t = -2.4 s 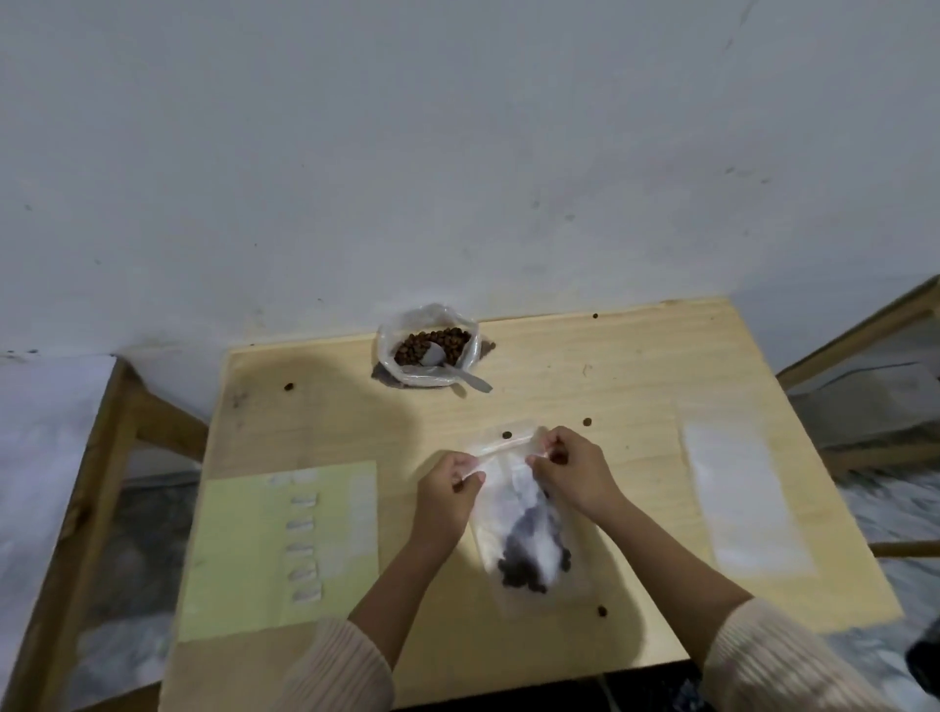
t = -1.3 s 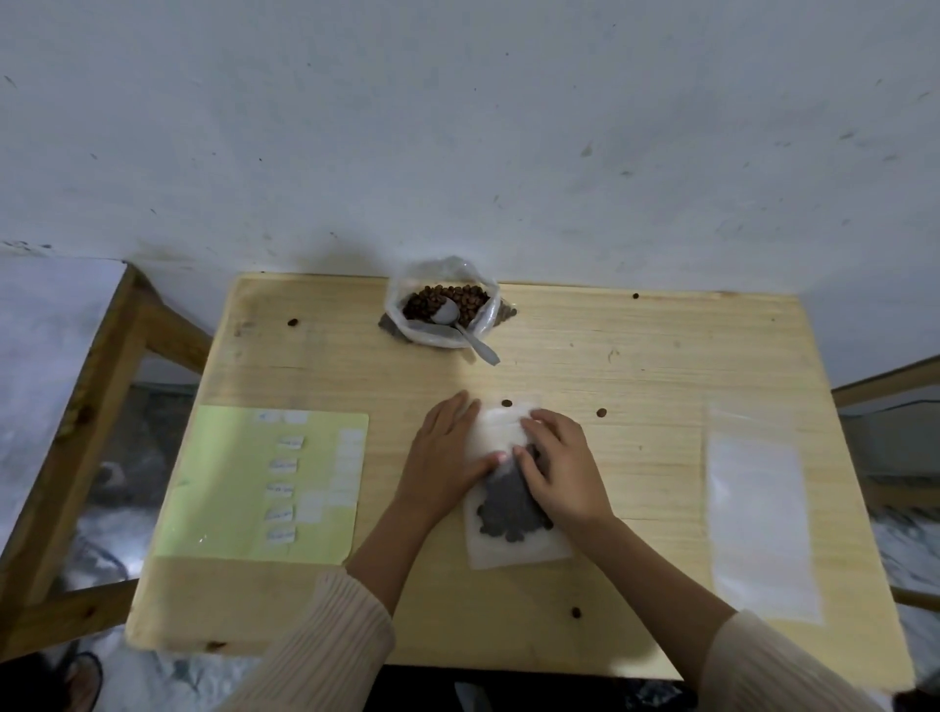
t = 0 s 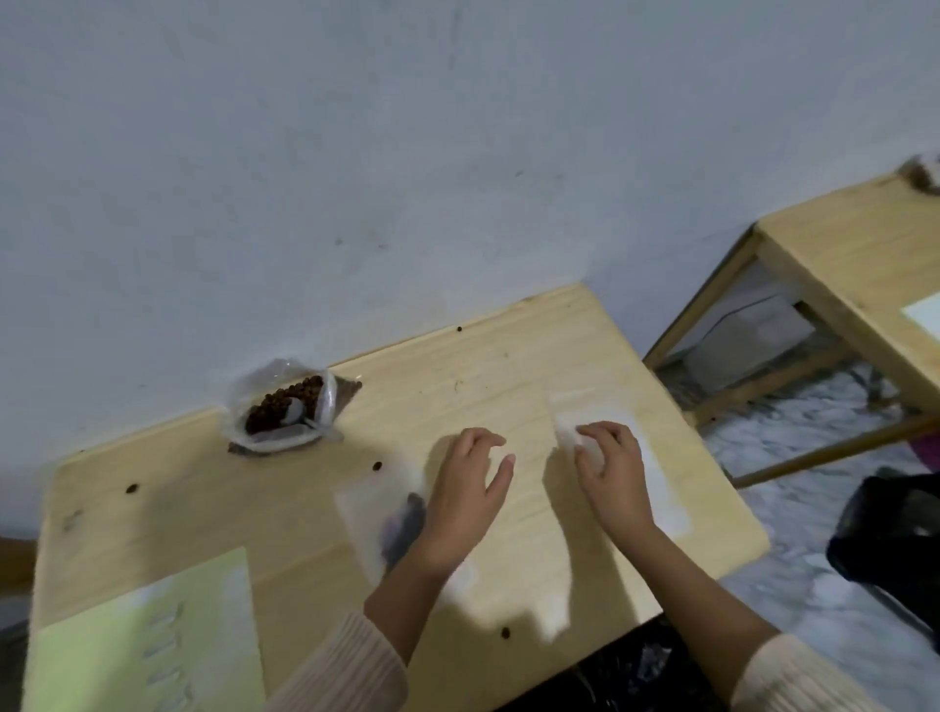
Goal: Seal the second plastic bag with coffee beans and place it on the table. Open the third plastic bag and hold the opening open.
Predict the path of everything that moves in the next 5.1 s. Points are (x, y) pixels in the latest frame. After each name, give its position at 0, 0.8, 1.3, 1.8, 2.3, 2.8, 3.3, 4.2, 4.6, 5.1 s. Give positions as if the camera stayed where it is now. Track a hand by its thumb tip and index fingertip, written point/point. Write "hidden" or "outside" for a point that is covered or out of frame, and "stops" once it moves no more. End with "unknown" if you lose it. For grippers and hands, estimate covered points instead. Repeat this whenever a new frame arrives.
clear zip bag: (624, 462) (594, 413) (576, 435) (588, 427) (578, 396) (321, 453) (50, 579) (59, 580) (85, 570) (155, 536)
left hand: (510, 455)/(506, 442) (583, 422)/(568, 394) (554, 451)/(537, 413) (585, 441)/(565, 401) (551, 406)/(545, 363) (252, 430)/(246, 399) (8, 585)/(22, 519) (11, 597)/(7, 537) (24, 564)/(31, 533) (86, 522)/(106, 510)
right hand: (579, 447)/(576, 434) (635, 420)/(645, 396) (616, 441)/(627, 415) (620, 428)/(636, 401) (616, 377)/(625, 361) (341, 403)/(322, 371) outside/(36, 521) outside/(7, 534) (42, 522)/(20, 566) (165, 518)/(163, 556)

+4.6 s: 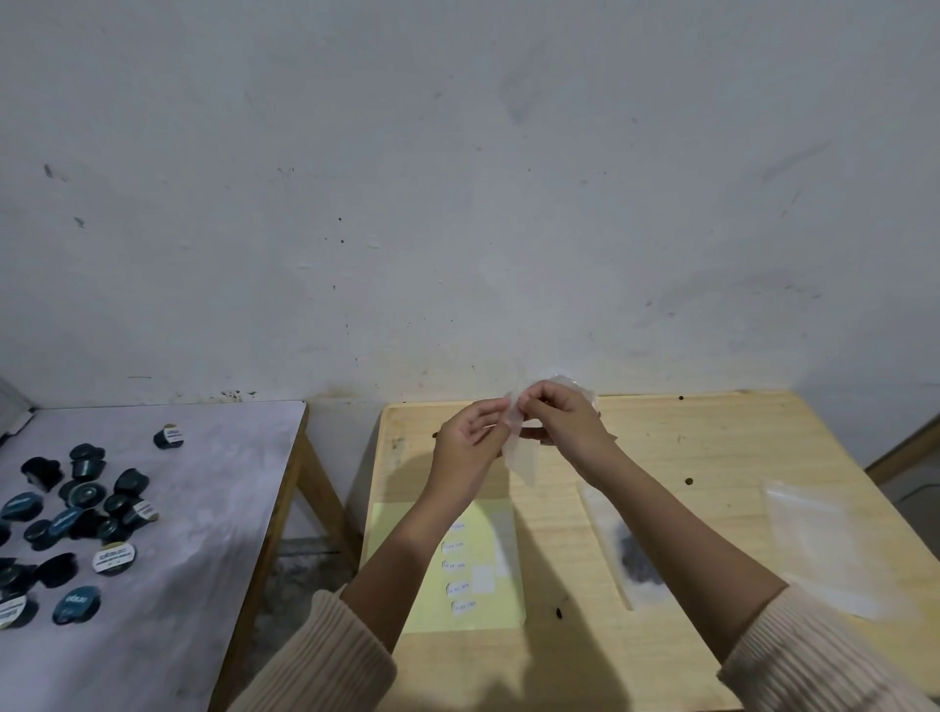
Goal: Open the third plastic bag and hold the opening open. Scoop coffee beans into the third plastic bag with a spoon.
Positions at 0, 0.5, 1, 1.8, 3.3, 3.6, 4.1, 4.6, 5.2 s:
clear zip bag: (519, 437) (528, 442) (571, 411) (577, 403) (517, 422) (508, 434) (511, 430) (502, 433) (524, 431)
metal spoon: (575, 425) (575, 425) (575, 425) (575, 425) (575, 425) (574, 422) (588, 397) (570, 422) (586, 403)
left hand: (509, 417)/(511, 403) (500, 417)/(508, 416) (614, 449)/(587, 368) (619, 430)/(566, 353) (553, 437)/(518, 385) (544, 448)/(509, 399) (545, 444)/(514, 397) (537, 445)/(502, 400) (561, 448)/(525, 390)
right hand: (521, 398)/(519, 413) (552, 428)/(563, 444) (593, 395)/(605, 403) (595, 392)/(567, 403) (608, 403)/(603, 394) (586, 429)/(584, 424) (610, 392)/(595, 394) (589, 420)/(586, 423) (628, 387)/(613, 392)

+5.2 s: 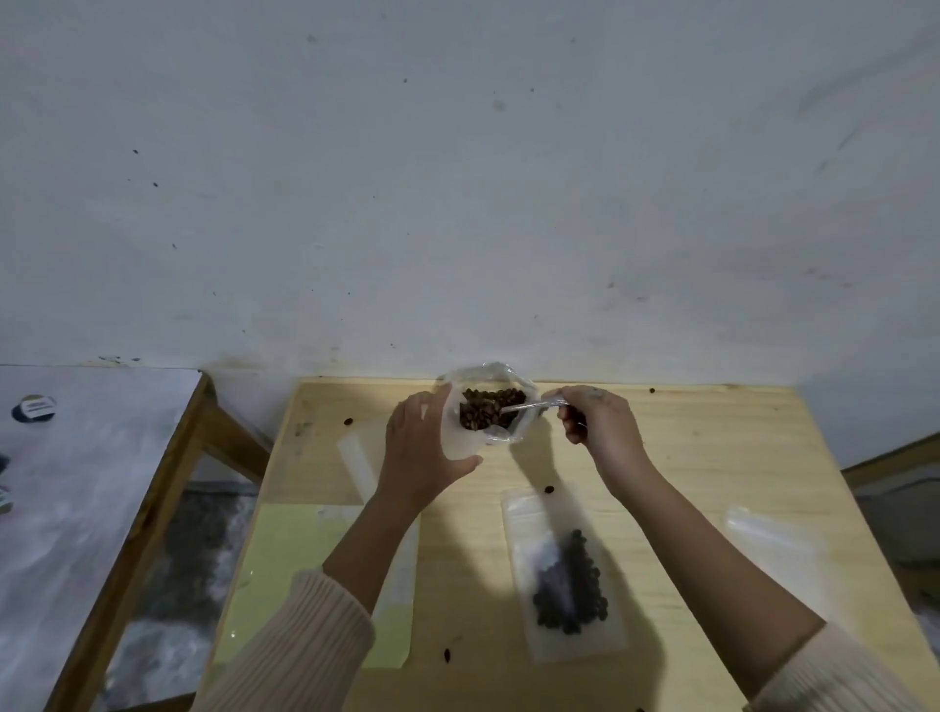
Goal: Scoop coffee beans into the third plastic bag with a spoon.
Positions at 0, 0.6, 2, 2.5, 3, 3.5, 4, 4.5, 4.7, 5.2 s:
clear zip bag: (436, 437) (390, 460) (504, 408) (486, 405) (388, 430) (382, 425) (429, 402) (481, 408) (452, 420) (421, 441)
metal spoon: (517, 408) (508, 415) (603, 375) (589, 374) (529, 403) (495, 425) (545, 389) (582, 380) (577, 394) (509, 433)
left hand: (480, 461)/(444, 385) (434, 481)/(391, 411) (547, 444)/(512, 374) (527, 425)/(485, 362) (432, 443)/(386, 386) (422, 444)/(389, 381) (463, 426)/(440, 365) (521, 425)/(487, 372) (494, 441)/(447, 374) (472, 456)/(416, 393)
right hand: (565, 399)/(545, 403) (539, 417)/(520, 415) (658, 380)/(632, 371) (629, 368)/(609, 370) (552, 403)/(537, 402) (525, 430)/(514, 440) (600, 392)/(580, 390) (626, 379)/(604, 377) (616, 398)/(596, 395) (553, 441)/(545, 436)

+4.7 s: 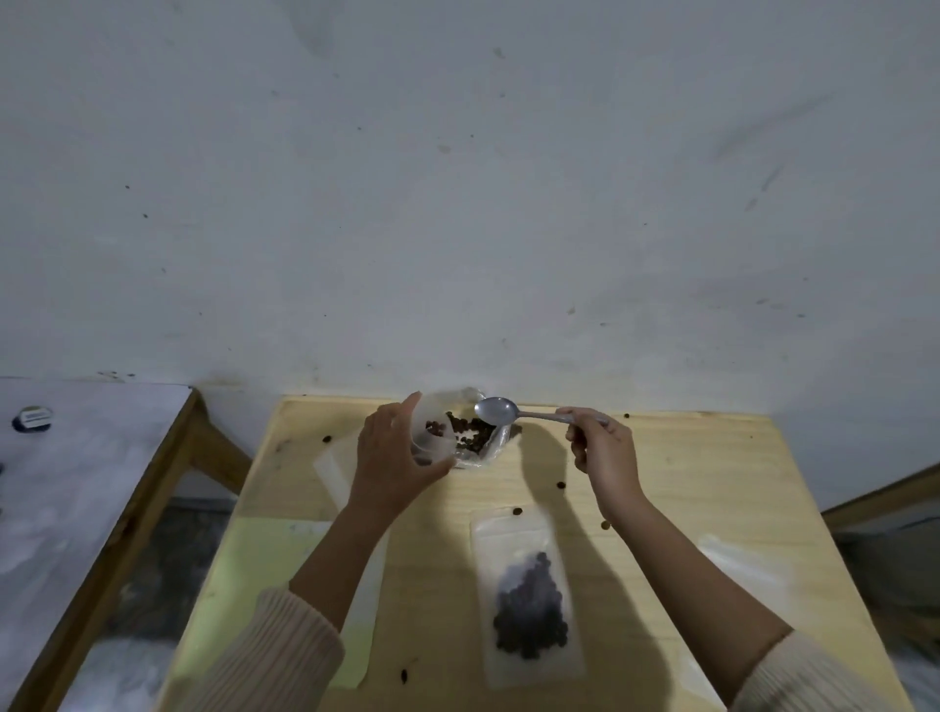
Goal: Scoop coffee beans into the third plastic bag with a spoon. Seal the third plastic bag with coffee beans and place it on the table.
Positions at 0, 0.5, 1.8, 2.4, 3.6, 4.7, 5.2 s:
clear zip bag: (417, 439) (383, 458) (574, 436) (576, 458) (529, 601) stops
clear zip bag: (742, 602) (742, 602) (742, 602) (742, 602) (742, 602) (766, 571) (598, 440)
metal spoon: (533, 415) (473, 453) hidden (479, 457) stops
left hand: (456, 460)/(416, 394) (430, 473)/(383, 411) (564, 378)/(553, 355) (579, 411)/(569, 397) (487, 545)/(484, 516) (712, 546)/(722, 506) (557, 394)/(559, 376)
right hand: (576, 420)/(555, 417) (518, 462)/(510, 457) (615, 389)/(614, 385) (587, 413)/(585, 415) (549, 537)/(555, 530) (786, 546)/(807, 525) (603, 378)/(605, 347)

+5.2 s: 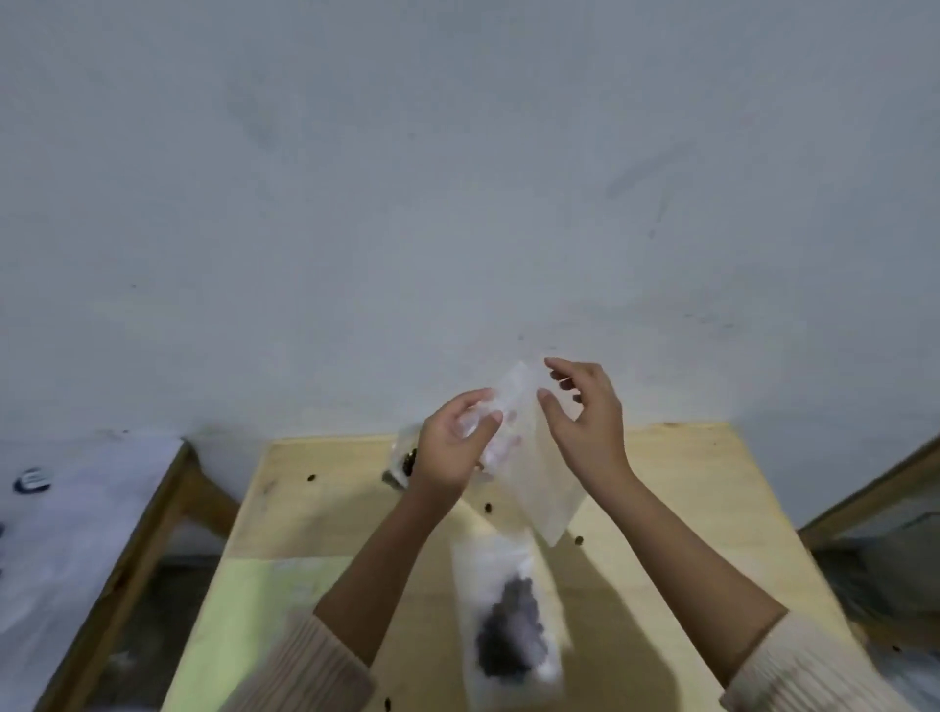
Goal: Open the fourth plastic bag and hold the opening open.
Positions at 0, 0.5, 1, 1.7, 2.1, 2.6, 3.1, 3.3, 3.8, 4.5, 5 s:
clear zip bag: (526, 448) (416, 444) (425, 441) (472, 458) (461, 447) (460, 461) (453, 441) (452, 441) (445, 448) (409, 473) (329, 475)
left hand: (499, 412)/(499, 396) (420, 407)/(422, 383) (436, 408)/(434, 388) (442, 408)/(449, 393) (430, 417)/(441, 406) (511, 504)/(479, 372) (500, 470)/(456, 378) (493, 464)/(450, 382) (497, 475)/(455, 389) (443, 486)/(415, 431) (367, 501)/(339, 435)
right hand: (543, 395)/(541, 367) (407, 371)/(421, 393) (424, 369)/(434, 390) (461, 390)/(469, 417) (487, 419)/(500, 434) (491, 427)/(509, 435) (492, 408)/(497, 416) (489, 417)/(457, 426) (449, 455)/(462, 419) (416, 485)/(425, 450) (476, 482)/(497, 477)

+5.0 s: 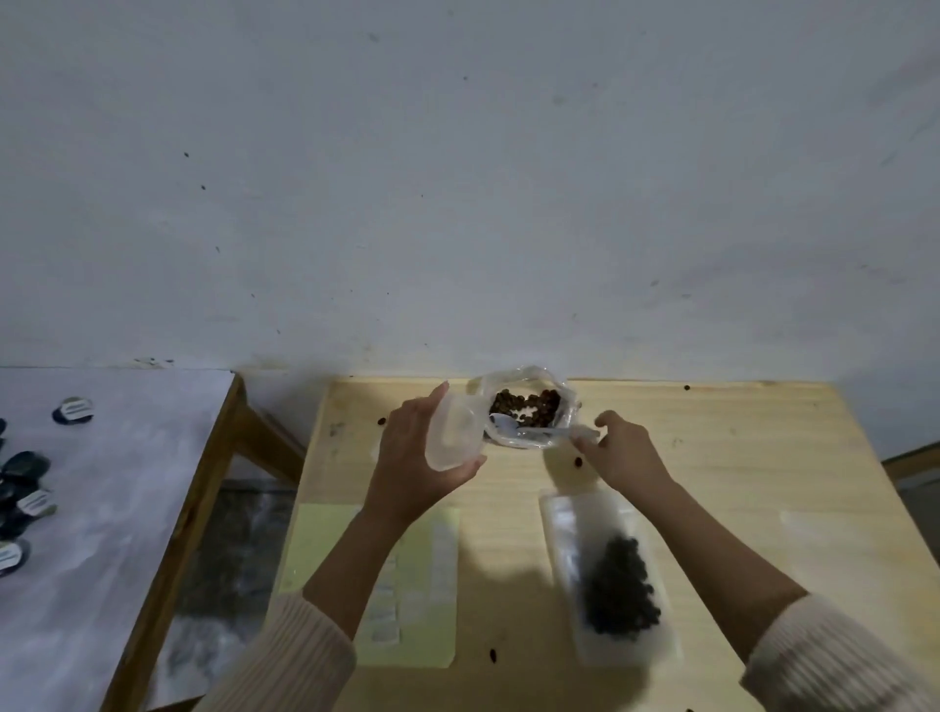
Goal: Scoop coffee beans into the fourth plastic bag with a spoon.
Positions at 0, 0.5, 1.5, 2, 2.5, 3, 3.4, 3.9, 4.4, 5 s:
clear zip bag: (452, 432) (474, 450) (499, 446) (502, 450) (515, 438) (516, 440) (517, 439) (527, 432) (520, 435) (516, 434)
metal spoon: (540, 430) (523, 401) (584, 413) (576, 427) (576, 408) (584, 405) (580, 419) (589, 402) (580, 402) (603, 399)
left hand: (481, 458)/(445, 383) (495, 485)/(479, 410) (523, 473)/(502, 402) (527, 478)/(503, 407) (541, 459)/(508, 390) (540, 463)/(511, 394) (543, 463)/(510, 395) (551, 454)/(517, 388) (546, 459)/(514, 389) (542, 462)/(510, 390)
right hand: (578, 438)/(596, 433) (562, 402)/(547, 411) (619, 423)/(605, 415) (616, 437)/(598, 430) (629, 396)/(607, 398) (611, 411)/(596, 404) (623, 427)/(606, 420) (643, 392)/(621, 395) (620, 410)/(602, 405) (660, 407)/(638, 401)

